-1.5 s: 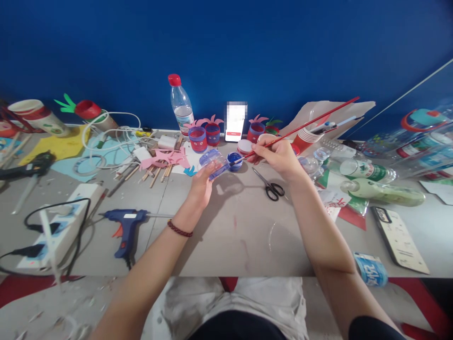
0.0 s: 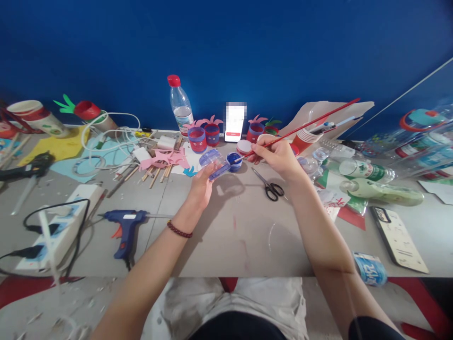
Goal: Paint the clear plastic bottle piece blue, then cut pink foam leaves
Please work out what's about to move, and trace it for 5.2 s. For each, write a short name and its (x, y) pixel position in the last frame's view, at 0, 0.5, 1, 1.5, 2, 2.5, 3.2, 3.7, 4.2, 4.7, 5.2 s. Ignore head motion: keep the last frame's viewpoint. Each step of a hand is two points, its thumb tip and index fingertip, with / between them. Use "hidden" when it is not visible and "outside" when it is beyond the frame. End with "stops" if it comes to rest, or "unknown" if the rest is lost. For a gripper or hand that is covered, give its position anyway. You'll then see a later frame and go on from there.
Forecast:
long red paintbrush: (294, 131) (276, 139) (287, 136) (289, 133) (273, 141) (287, 135) (294, 133) (275, 139) (297, 132) (280, 140) (264, 145)
right hand: (247, 145)/(253, 156) (239, 149)/(245, 159) (247, 144)/(252, 155) (242, 147)/(250, 159) (232, 156)/(238, 163) (247, 146)/(252, 157) (246, 145)/(251, 157) (236, 151)/(243, 161) (252, 140)/(256, 150) (256, 138)/(253, 150) (247, 146)/(244, 157)

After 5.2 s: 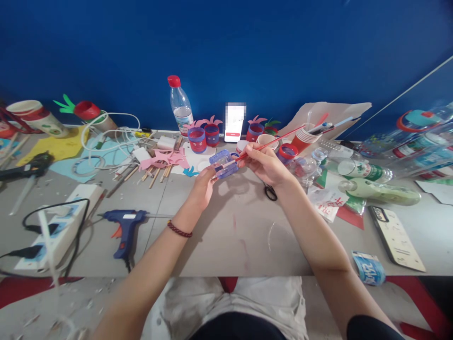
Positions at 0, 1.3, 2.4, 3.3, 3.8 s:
clear plastic bottle piece with blue paint: (223, 164) (214, 166) stops
long red paintbrush: (263, 145) (279, 136) (287, 134) (276, 138) (284, 134)
right hand: (247, 146)/(243, 157) (239, 152)/(243, 161) (246, 145)/(250, 158) (242, 148)/(246, 159) (246, 145)/(252, 157)

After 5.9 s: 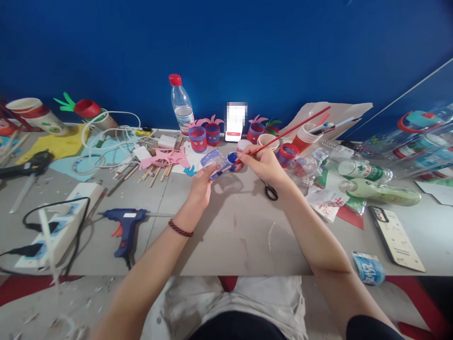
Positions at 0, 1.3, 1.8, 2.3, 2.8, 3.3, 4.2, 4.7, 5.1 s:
clear plastic bottle piece with blue paint: (214, 164) (216, 164) (221, 164) (224, 163) (222, 168) (220, 166) stops
long red paintbrush: (271, 142) (284, 134) (275, 166) (267, 172) (261, 177) (299, 137) (284, 140) (297, 135) (284, 139)
left hand: (216, 162)/(215, 166) (215, 163)/(216, 166) (219, 165)/(222, 163) (222, 166)/(221, 163) (225, 168)/(225, 165) (221, 166)/(220, 167) stops
right hand: (235, 154)/(240, 162) (249, 143)/(256, 157) (237, 153)/(238, 150) (229, 162)/(235, 154) (225, 164)/(232, 157) (272, 125)/(260, 131) (242, 159)/(249, 163) (249, 153)/(256, 158) (237, 161)/(247, 165)

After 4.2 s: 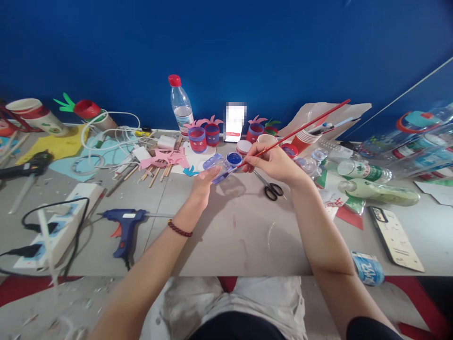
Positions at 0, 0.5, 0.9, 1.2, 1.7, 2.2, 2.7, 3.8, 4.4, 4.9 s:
long red paintbrush: (283, 140) (295, 135) (283, 139) (297, 134) (289, 147) (286, 152) (292, 142) (275, 167) (285, 147) (281, 156)
right hand: (240, 159)/(248, 163) (248, 153)/(255, 159) (236, 161)/(246, 165) (247, 153)/(255, 159) (240, 164)/(243, 171) (231, 173)/(236, 181) (243, 159)/(248, 167) (230, 175)/(236, 183) (236, 169)/(240, 175) (237, 166)/(240, 173)

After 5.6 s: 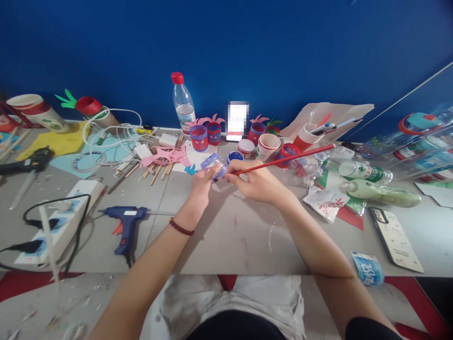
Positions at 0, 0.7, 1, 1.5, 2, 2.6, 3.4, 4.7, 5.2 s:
clear plastic bottle piece with blue paint: (214, 167) (214, 167) (214, 167) (214, 167) (216, 164) (224, 166) (222, 164) (218, 165) (217, 167)
long red paintbrush: (277, 162) (285, 155) (285, 168) (286, 156) (310, 152) (270, 174) (249, 179) (300, 136) (277, 145)
left hand: (220, 164)/(218, 168) (220, 164)/(216, 167) (221, 164)/(216, 168) (220, 164)/(216, 168) (218, 162)/(215, 164) (226, 170)/(232, 160) (225, 165)/(224, 165) (218, 162)/(217, 167) (218, 163)/(217, 168)
right hand: (228, 176)/(232, 183) (240, 164)/(242, 171) (233, 174)/(238, 182) (235, 171)/(237, 178) (249, 149)/(247, 154) (231, 164)/(239, 160) (225, 169)/(236, 160) (250, 153)/(252, 155) (240, 167)/(239, 168)

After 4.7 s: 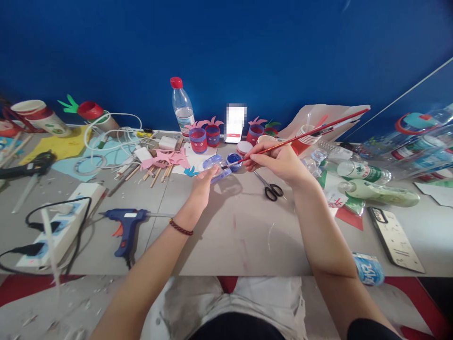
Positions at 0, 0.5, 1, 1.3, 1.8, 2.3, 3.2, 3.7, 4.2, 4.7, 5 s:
long red paintbrush: (296, 138) (274, 147) (286, 139) (290, 139) (283, 157) (284, 151) (276, 171) (280, 167) (285, 151) (275, 176) (277, 167)
right hand: (247, 155)/(250, 157) (238, 169)/(237, 169) (247, 161)/(247, 161) (248, 162)/(246, 162) (240, 172)/(236, 175) (236, 173)/(234, 176) (236, 175)/(231, 180) (233, 179)/(229, 184) (243, 166)/(240, 170) (234, 177)/(230, 182) (232, 179)/(228, 184)

